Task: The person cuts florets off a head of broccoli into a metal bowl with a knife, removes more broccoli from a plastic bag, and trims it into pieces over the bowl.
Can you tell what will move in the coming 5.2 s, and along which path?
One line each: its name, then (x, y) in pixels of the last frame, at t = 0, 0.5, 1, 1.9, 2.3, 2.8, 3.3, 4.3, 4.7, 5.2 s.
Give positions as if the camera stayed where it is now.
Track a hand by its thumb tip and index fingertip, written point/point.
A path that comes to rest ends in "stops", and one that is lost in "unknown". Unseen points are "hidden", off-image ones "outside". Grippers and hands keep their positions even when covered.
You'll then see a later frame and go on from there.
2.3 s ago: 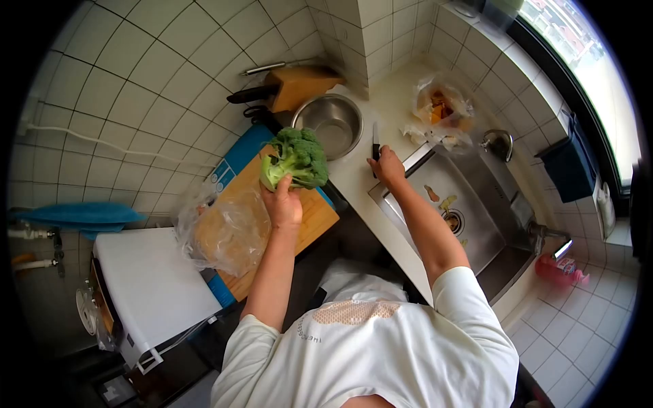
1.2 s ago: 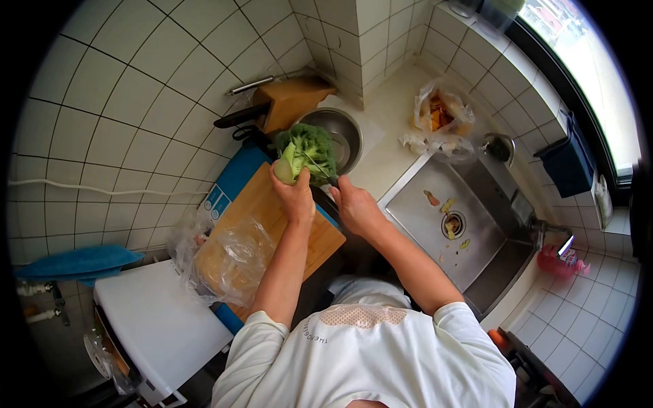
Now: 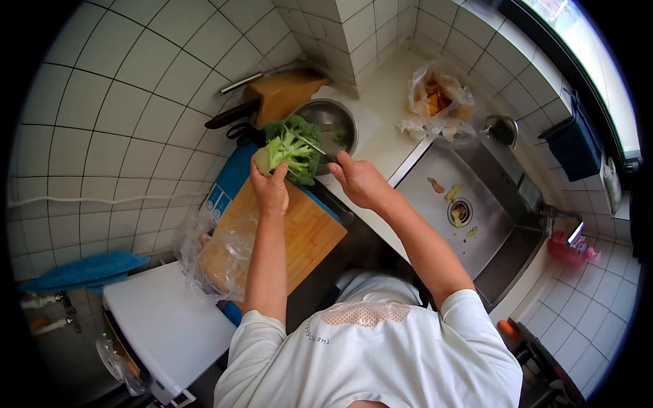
head of broccoli: (290, 150) (301, 153) (303, 156) (270, 164) (274, 164) (297, 161) (340, 166) (361, 163) (356, 166) (353, 172)
small black-handled knife: (318, 151) (324, 162) (350, 146) (383, 126) (376, 126) (418, 153) (436, 176) (370, 192) (382, 198) (375, 204)
round metal bowl: (323, 133) (323, 133) (323, 133) (323, 133) (320, 136) (365, 161) (386, 179) (394, 183) stops
left hand: (286, 163)/(268, 147) (295, 168)/(279, 148) (297, 173)/(287, 150) (263, 180)/(246, 160) (265, 182)/(248, 162) (284, 181)/(268, 156) (322, 177)/(318, 154) (347, 179)/(343, 167) (348, 185)/(328, 165) (347, 190)/(326, 168)
right hand: (331, 165)/(342, 165) (329, 172)/(341, 170) (322, 169)/(334, 168) (364, 136)/(371, 144) (354, 136)/(363, 145) (396, 174)/(404, 175) (417, 184)/(424, 194) (369, 201)/(377, 194) (383, 209)/(392, 209) (375, 216)/(385, 214)

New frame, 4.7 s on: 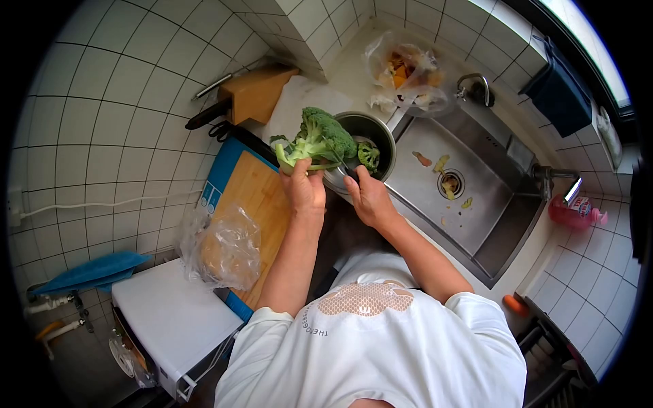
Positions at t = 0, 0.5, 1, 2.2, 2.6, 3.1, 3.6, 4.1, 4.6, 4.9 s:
head of broccoli: (315, 142) (314, 148) (312, 159) (317, 157) (309, 162) (300, 167) (314, 170) (319, 177) (315, 167) (317, 163)
small black-handled knife: (344, 168) (339, 176) (335, 187) (344, 178) (355, 170) (361, 161) (356, 135) (349, 121) (352, 175) (350, 179)
left hand: (308, 160)/(290, 145) (307, 164)/(289, 147) (310, 178)/(288, 166) (307, 170)/(288, 162) (297, 173)/(287, 168) (276, 180)/(278, 174) (300, 194)/(299, 184) (303, 195)/(315, 194) (299, 184)/(310, 184) (301, 181)/(311, 181)
right hand: (345, 179)/(357, 178) (340, 187)/(352, 185) (336, 198)/(348, 195) (344, 186)/(345, 186) (358, 181)/(357, 195) (357, 178)/(363, 184) (337, 170)/(349, 155) (344, 141)/(361, 143) (362, 190)/(369, 188) (356, 191)/(367, 189)

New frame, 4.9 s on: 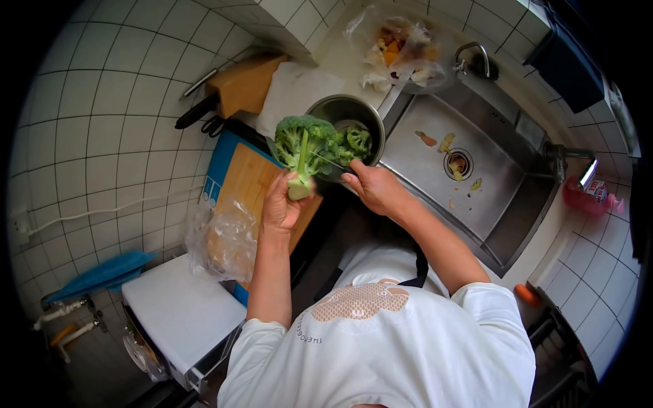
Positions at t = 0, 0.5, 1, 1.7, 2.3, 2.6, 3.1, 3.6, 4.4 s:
head of broccoli: (303, 151) (307, 152) (302, 154) (301, 153) (292, 152) (280, 153) (258, 152) (249, 156) (295, 133)
small black-handled knife: (338, 165) (338, 167) (332, 166) (327, 164) (327, 157) (340, 144) (342, 138) (332, 116) (385, 108)
round metal bowl: (344, 137) (344, 137) (344, 137) (344, 137) (344, 137) (344, 137) (344, 137) (331, 139) (333, 138)
left hand: (287, 171)/(299, 170) (297, 177)/(302, 167) (295, 175)/(300, 169) (287, 172)/(296, 170) (279, 170)/(290, 170) (259, 172)/(275, 170) (238, 179)/(258, 170) (232, 187)/(254, 174) (276, 171)/(302, 152)
right hand: (344, 178)/(357, 175) (345, 179)/(357, 176) (337, 178)/(348, 174) (331, 175)/(341, 173) (334, 167)/(341, 170) (347, 158)/(353, 168) (353, 150)/(353, 143) (346, 150)/(351, 138) (362, 128)/(377, 137)

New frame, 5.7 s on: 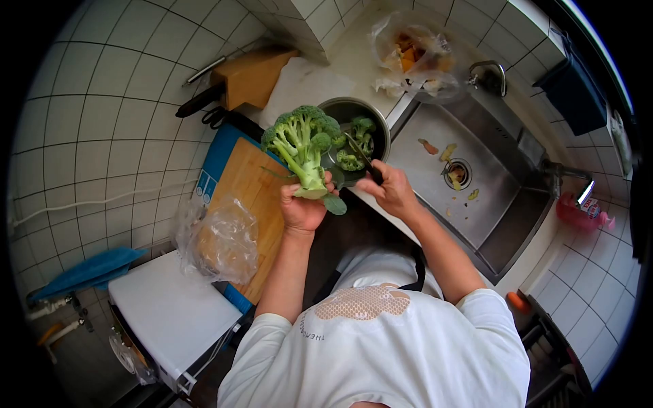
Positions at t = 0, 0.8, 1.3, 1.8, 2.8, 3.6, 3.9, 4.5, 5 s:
head of broccoli: (303, 147) (306, 150) (304, 144) (307, 141) (304, 141) (323, 141) (313, 148) stops
small black-handled knife: (364, 159) (334, 165) (327, 153) (328, 150) (348, 138) (358, 161) (383, 155) (344, 178) (331, 181)
left hand: (292, 186)/(317, 164) (293, 184)/(318, 169) (288, 173)/(319, 163) (293, 172)/(319, 160) (320, 176)/(302, 148) (336, 174)/(314, 150) (309, 176)/(299, 155) (303, 174)/(294, 159) (304, 172)/(297, 157)
right hand: (356, 182)/(369, 180) (334, 176)/(345, 174) (329, 166)/(336, 165) (328, 158)/(339, 161) (332, 165)/(340, 163) (338, 169)/(348, 170) (371, 168)/(370, 174) (346, 183)/(352, 175) (342, 179)/(351, 175)

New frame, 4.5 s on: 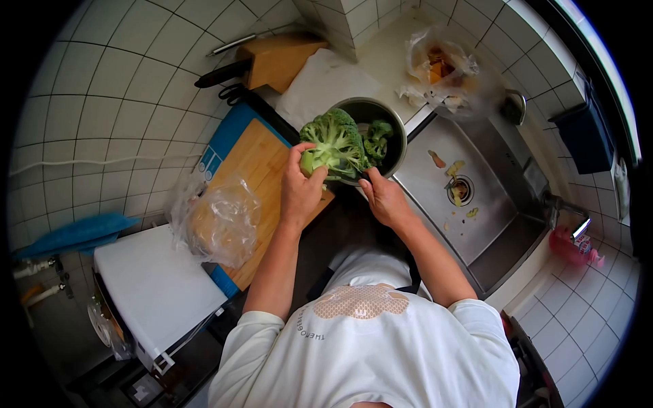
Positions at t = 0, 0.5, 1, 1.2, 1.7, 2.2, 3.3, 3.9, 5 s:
head of broccoli: (332, 144) (335, 143) (337, 137) (337, 133) (313, 133) (324, 142) (320, 136) (268, 139) (298, 135)
small black-handled knife: (359, 176) (346, 177) (350, 168) (352, 167) (375, 150) (366, 115) (391, 132) (387, 153) (384, 147)
left hand: (322, 166)/(315, 149) (324, 164)/(318, 148) (326, 154)/(320, 139) (331, 153)/(322, 138) (312, 155)/(302, 138) (323, 166)/(316, 146) (313, 185)/(319, 155) (272, 198)/(245, 180) (285, 172)/(285, 155)
right hand: (361, 182)/(367, 175) (357, 178)/(366, 175) (355, 174)/(362, 170) (355, 173)/(364, 170) (373, 167)/(380, 169) (347, 140)/(357, 134) (385, 148)/(385, 148) (383, 169)/(383, 170) (378, 167)/(370, 166)

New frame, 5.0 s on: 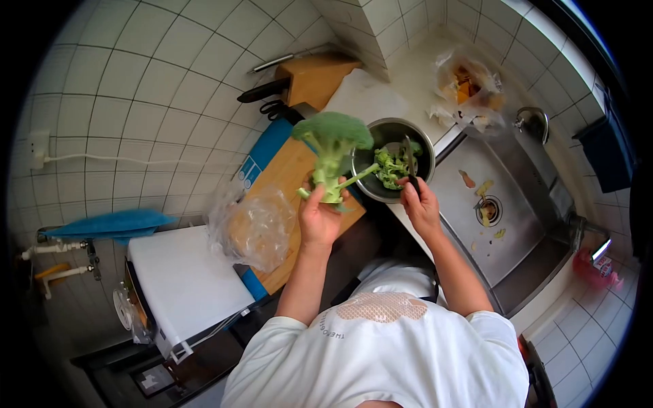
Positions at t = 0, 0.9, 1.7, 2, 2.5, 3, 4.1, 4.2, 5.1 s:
head of broccoli: (332, 153) (335, 157) (340, 158) (344, 162) (350, 157) (357, 150) (345, 162) (343, 164) (216, 231)
small black-handled knife: (411, 166) (383, 181) (378, 188) (377, 186) (380, 180) (385, 175) (379, 163) (388, 162) (320, 173)
left hand: (319, 186)/(319, 170) (340, 192)/(325, 177) (330, 199)/(335, 179) (330, 201)/(340, 185) (335, 192)/(347, 178) (340, 185)/(354, 171) (330, 190)/(344, 179) (327, 192)/(341, 181) (215, 260)/(210, 247)
right hand: (404, 185)/(398, 184) (391, 202)/(389, 200) (383, 198)/(386, 191) (378, 195)/(386, 191) (382, 187)/(391, 187) (386, 185)/(394, 183) (388, 179)/(387, 185) (393, 178)/(390, 188) (311, 204)/(325, 195)

